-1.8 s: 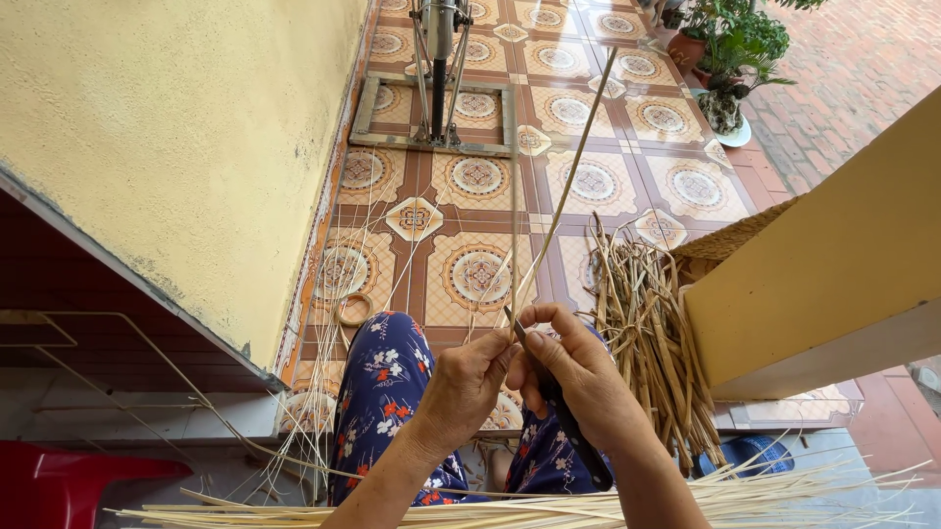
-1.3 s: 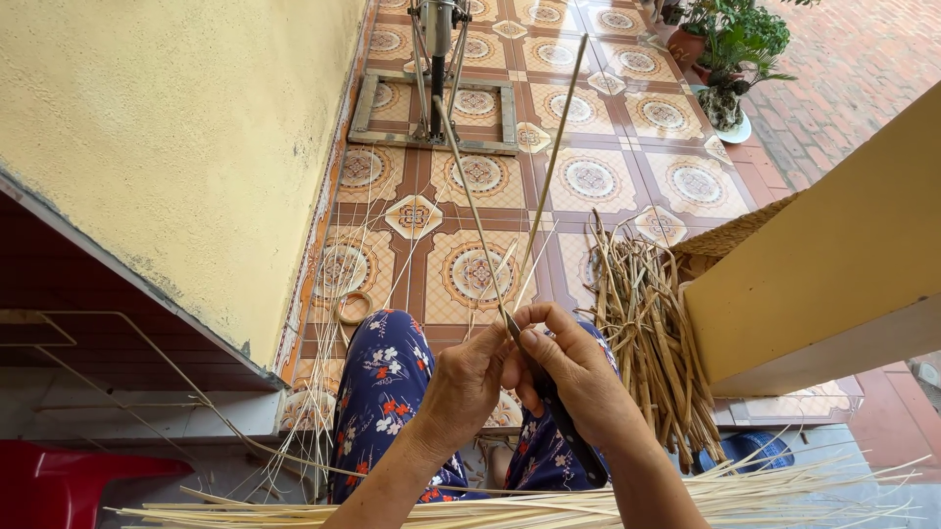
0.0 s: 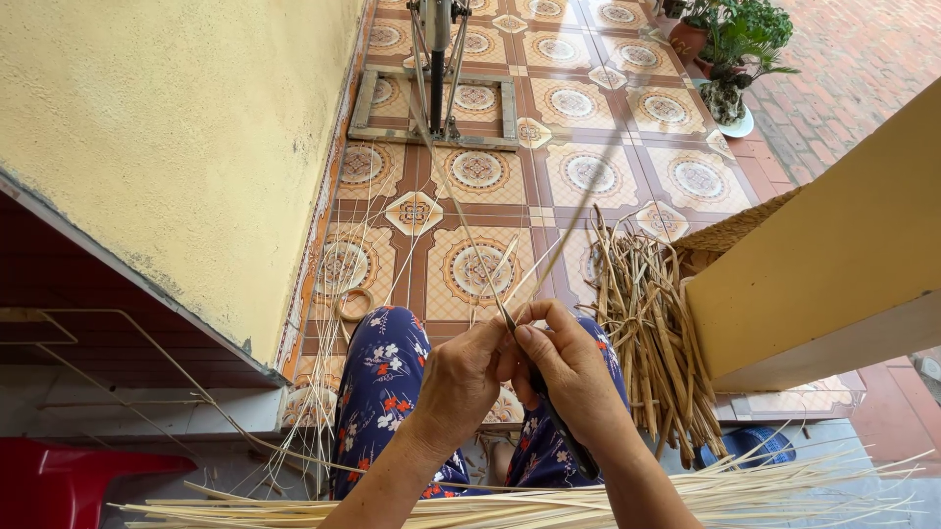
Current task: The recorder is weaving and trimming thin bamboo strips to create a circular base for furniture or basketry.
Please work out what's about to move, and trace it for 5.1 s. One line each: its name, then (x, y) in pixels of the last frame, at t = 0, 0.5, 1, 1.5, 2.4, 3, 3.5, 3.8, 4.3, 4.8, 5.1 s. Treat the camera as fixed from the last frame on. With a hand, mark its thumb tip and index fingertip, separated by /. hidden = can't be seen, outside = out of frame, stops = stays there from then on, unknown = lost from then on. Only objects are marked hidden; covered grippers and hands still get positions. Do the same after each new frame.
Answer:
black-handled knife: (541, 385) (537, 385) (524, 402) (515, 388) (534, 380) (537, 378) (529, 380) (534, 372) (542, 381) (583, 312) (616, 258)
long thin bamboo strip: (497, 297) (478, 302) (475, 284) (492, 289) (486, 250) (498, 257) (485, 251) (487, 250) (451, 232) (498, 238) (543, 348)
left hand: (500, 341)/(516, 323) (515, 332)/(499, 278) (503, 319)/(504, 307) (501, 279)/(500, 254) (498, 256)/(489, 261) (504, 282)/(505, 271) (496, 272)/(495, 262) (499, 277)/(497, 265) (465, 246)/(469, 233) (480, 278)/(483, 274) (472, 302)/(477, 315)
right hand: (521, 329)/(512, 331) (516, 326)/(505, 331) (495, 331)/(476, 334) (491, 337)/(479, 346) (510, 327)/(491, 307) (515, 322)/(496, 305) (504, 328)/(492, 314) (507, 316)/(497, 305) (513, 326)/(515, 300) (571, 283)/(573, 263) (603, 247)/(614, 211)

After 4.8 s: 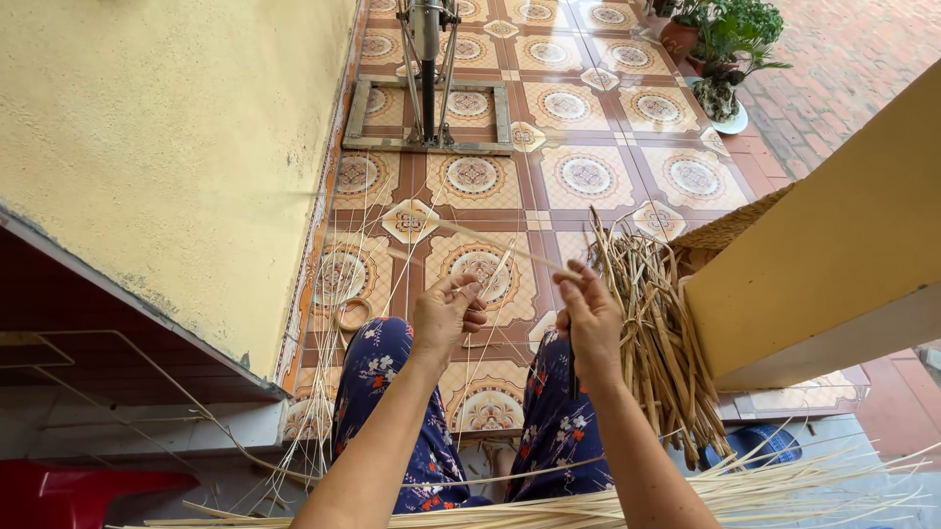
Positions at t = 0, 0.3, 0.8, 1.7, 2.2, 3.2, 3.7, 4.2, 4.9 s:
black-handled knife: (578, 315) (607, 260) (594, 264) (570, 334) (554, 379) (545, 419) (557, 424) (530, 508) (531, 500)
long thin bamboo strip: (493, 244) (539, 352) (531, 355) (383, 401) (515, 335) (500, 365) (507, 388) (480, 407) (486, 402)
left hand: (476, 284)/(479, 280) (470, 308)/(475, 320) (480, 323)/(497, 335) (407, 337)/(422, 319) (471, 377)/(485, 366) (445, 430)/(458, 421) (458, 450)/(473, 446) (462, 439)/(474, 436) (467, 438)/(483, 429)
right hand: (566, 286)/(567, 266) (594, 250)/(604, 214) (571, 253)/(579, 220) (549, 349)/(569, 276) (545, 334)/(515, 312) (526, 369)/(499, 344) (541, 376)/(515, 351) (495, 465)/(476, 426) (497, 459)/(481, 419)

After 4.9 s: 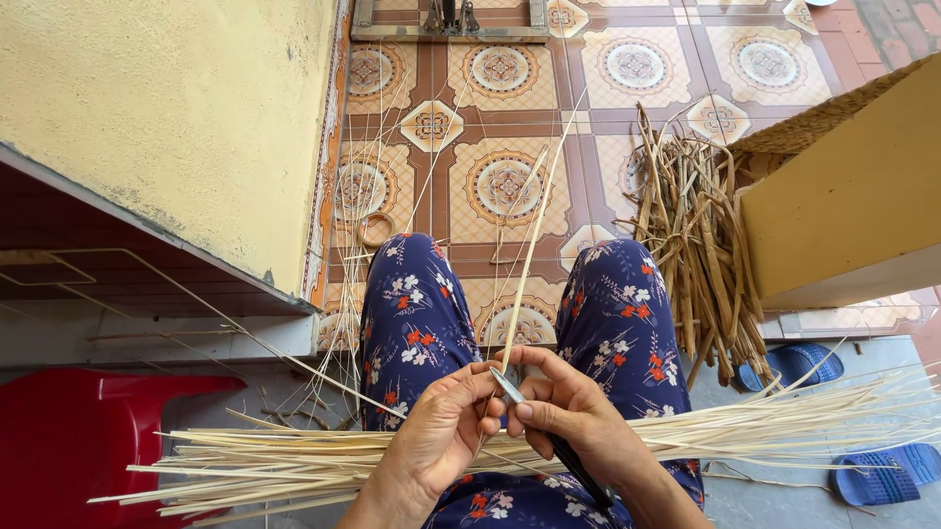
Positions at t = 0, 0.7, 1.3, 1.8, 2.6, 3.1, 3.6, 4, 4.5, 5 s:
black-handled knife: (556, 441) (552, 440) (550, 433) (552, 416) (561, 420) (580, 403) (591, 386) (573, 377) (580, 388) (602, 380)
long thin bamboo strip: (510, 338) (509, 341) (508, 343) (519, 340) (532, 341) (553, 335) (568, 319) (557, 318) (563, 324) (580, 319)
left hand: (489, 375)/(506, 364) (486, 386)/(502, 380) (481, 395)/(499, 393) (485, 423)/(497, 422) (495, 436)/(491, 449) (478, 464)/(472, 473) unknown
right hand: (521, 400)/(504, 356) (517, 401)/(502, 368) (519, 392)/(504, 369) (527, 378)/(513, 353) (536, 381)/(519, 349) (556, 362)/(541, 332) (570, 345)/(557, 315) (544, 362)/(536, 324) (559, 360)/(548, 321) (580, 342)/(570, 307)

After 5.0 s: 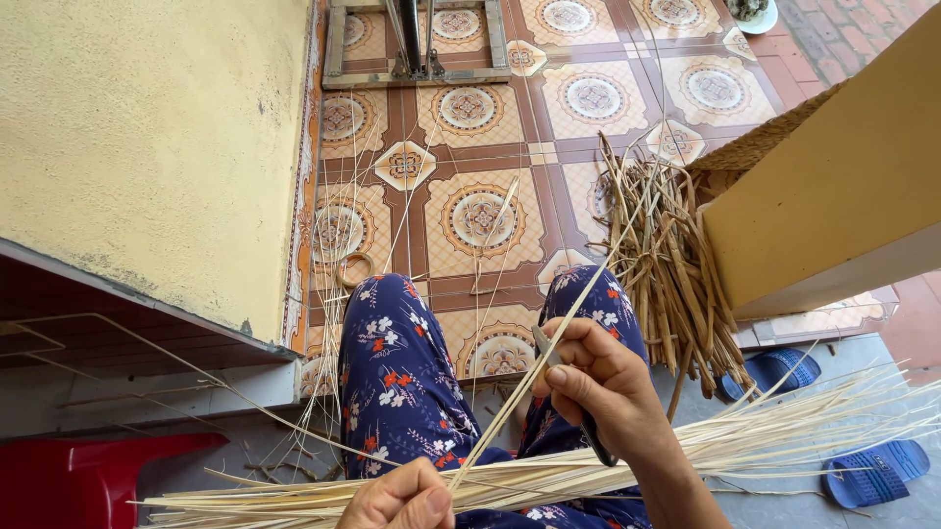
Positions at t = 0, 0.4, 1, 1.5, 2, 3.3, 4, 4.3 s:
black-handled knife: (576, 403) (562, 408) (552, 405) (569, 404) (575, 402) (571, 410) (550, 417) (555, 416)
long thin bamboo strip: (553, 344) (540, 345) (532, 351) (546, 342) (551, 337) (549, 346) (529, 357) (531, 358)
left hand: (440, 489)/(438, 516) (415, 497)/(420, 502) (493, 413)/(502, 440) (455, 469)/(459, 492) (427, 489)/(436, 492) (439, 479)/(446, 497) (492, 413)/(498, 433) (477, 441)/(488, 462)
right hand: (553, 367)/(541, 333) (538, 380)/(527, 344) (531, 389)/(519, 352) (548, 371)/(537, 336) (550, 368)/(539, 335) (547, 379)/(535, 349) (527, 397)/(514, 365) (533, 391)/(519, 358)

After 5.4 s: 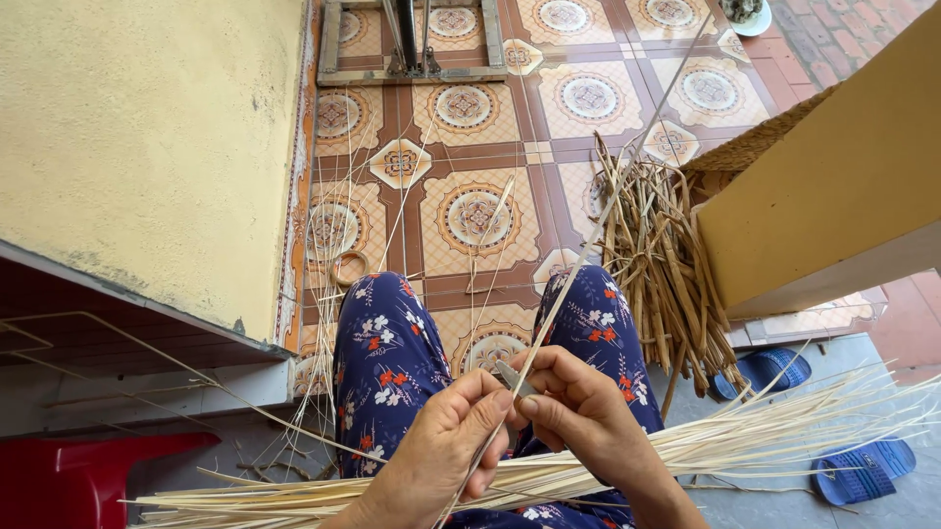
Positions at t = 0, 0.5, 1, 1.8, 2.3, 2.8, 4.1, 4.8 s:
black-handled knife: (550, 417) (555, 418) (567, 412) (566, 412) (579, 405) (556, 412) stops
long thin bamboo strip: (529, 361) (532, 360) (543, 349) (543, 350) (554, 346) (528, 361) stops
left hand: (501, 392)/(509, 420) (486, 444)/(490, 468) (472, 465)/(475, 485) (490, 455)/(491, 480) (471, 484)/(474, 501) (499, 402)/(506, 434) (488, 428)/(498, 448) (475, 455)/(487, 474)
right hand: (524, 400)/(511, 367) (535, 392)/(522, 360) (542, 380)/(531, 352) (545, 381)/(533, 352) (554, 372)/(543, 347) (531, 389)/(519, 361) (523, 379)/(512, 352) (523, 378)/(512, 348)

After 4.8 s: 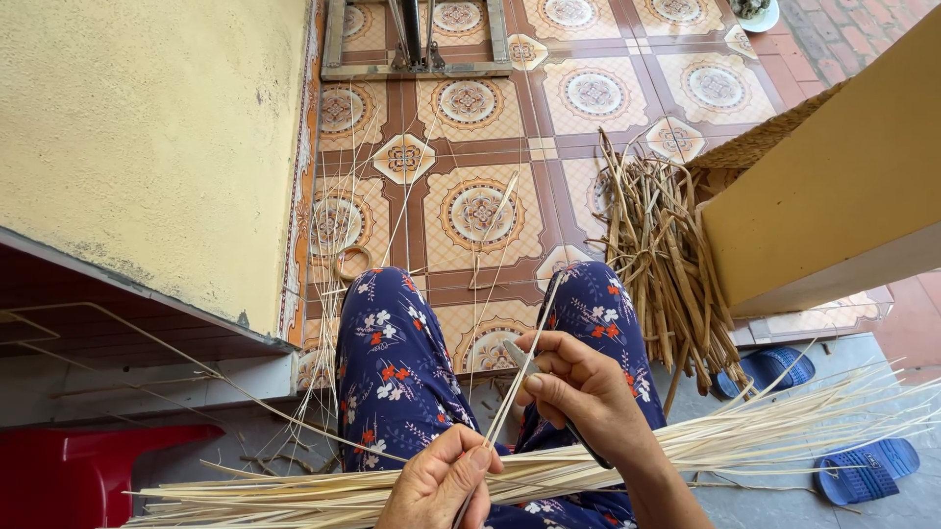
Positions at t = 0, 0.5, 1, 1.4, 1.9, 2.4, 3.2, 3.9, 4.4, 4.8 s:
black-handled knife: (559, 407) (601, 391) (562, 402) (708, 305) (751, 303) (860, 241) (668, 325) (518, 390) (575, 339) (613, 327)
long thin bamboo strip: (529, 356) (537, 387) (526, 343) (547, 302) (549, 223) outside (475, 275) (486, 273) (514, 357) (439, 350)
left hand: (482, 452)/(493, 472) (483, 485)/(489, 502) (504, 372)/(517, 381) (442, 353)/(458, 364) (381, 263)/(387, 255) (460, 469)/(474, 442) (471, 470)/(472, 468) (511, 226)/(529, 202) (518, 286)/(509, 260) (452, 351)/(460, 347)
right hand: (530, 376)/(519, 345) (573, 346)/(563, 318) (534, 346)/(521, 329) (738, 235)/(731, 245) (812, 239)/(805, 247) outside (496, 302)/(487, 287) (495, 354)/(472, 336) (582, 276)/(575, 280) (626, 266)/(604, 262)

